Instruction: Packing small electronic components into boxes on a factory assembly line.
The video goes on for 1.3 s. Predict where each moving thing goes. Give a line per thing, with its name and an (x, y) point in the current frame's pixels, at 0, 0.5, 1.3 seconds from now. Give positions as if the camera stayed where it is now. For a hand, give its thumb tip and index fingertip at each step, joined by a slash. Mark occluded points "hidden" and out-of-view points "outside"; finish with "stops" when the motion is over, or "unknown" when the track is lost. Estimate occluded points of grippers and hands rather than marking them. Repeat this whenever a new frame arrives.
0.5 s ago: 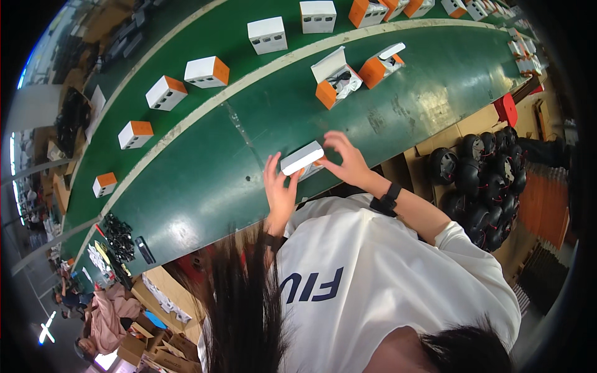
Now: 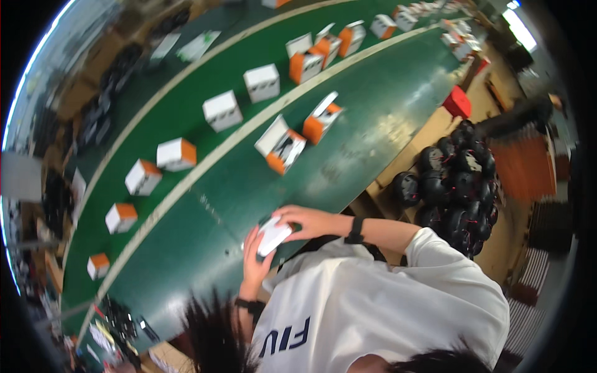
left hand: (271, 248)/(262, 232) (266, 242)/(262, 228) (278, 247)/(277, 234)
right hand: (289, 238)/(277, 225) (276, 230)/(267, 212) (288, 230)/(278, 223)

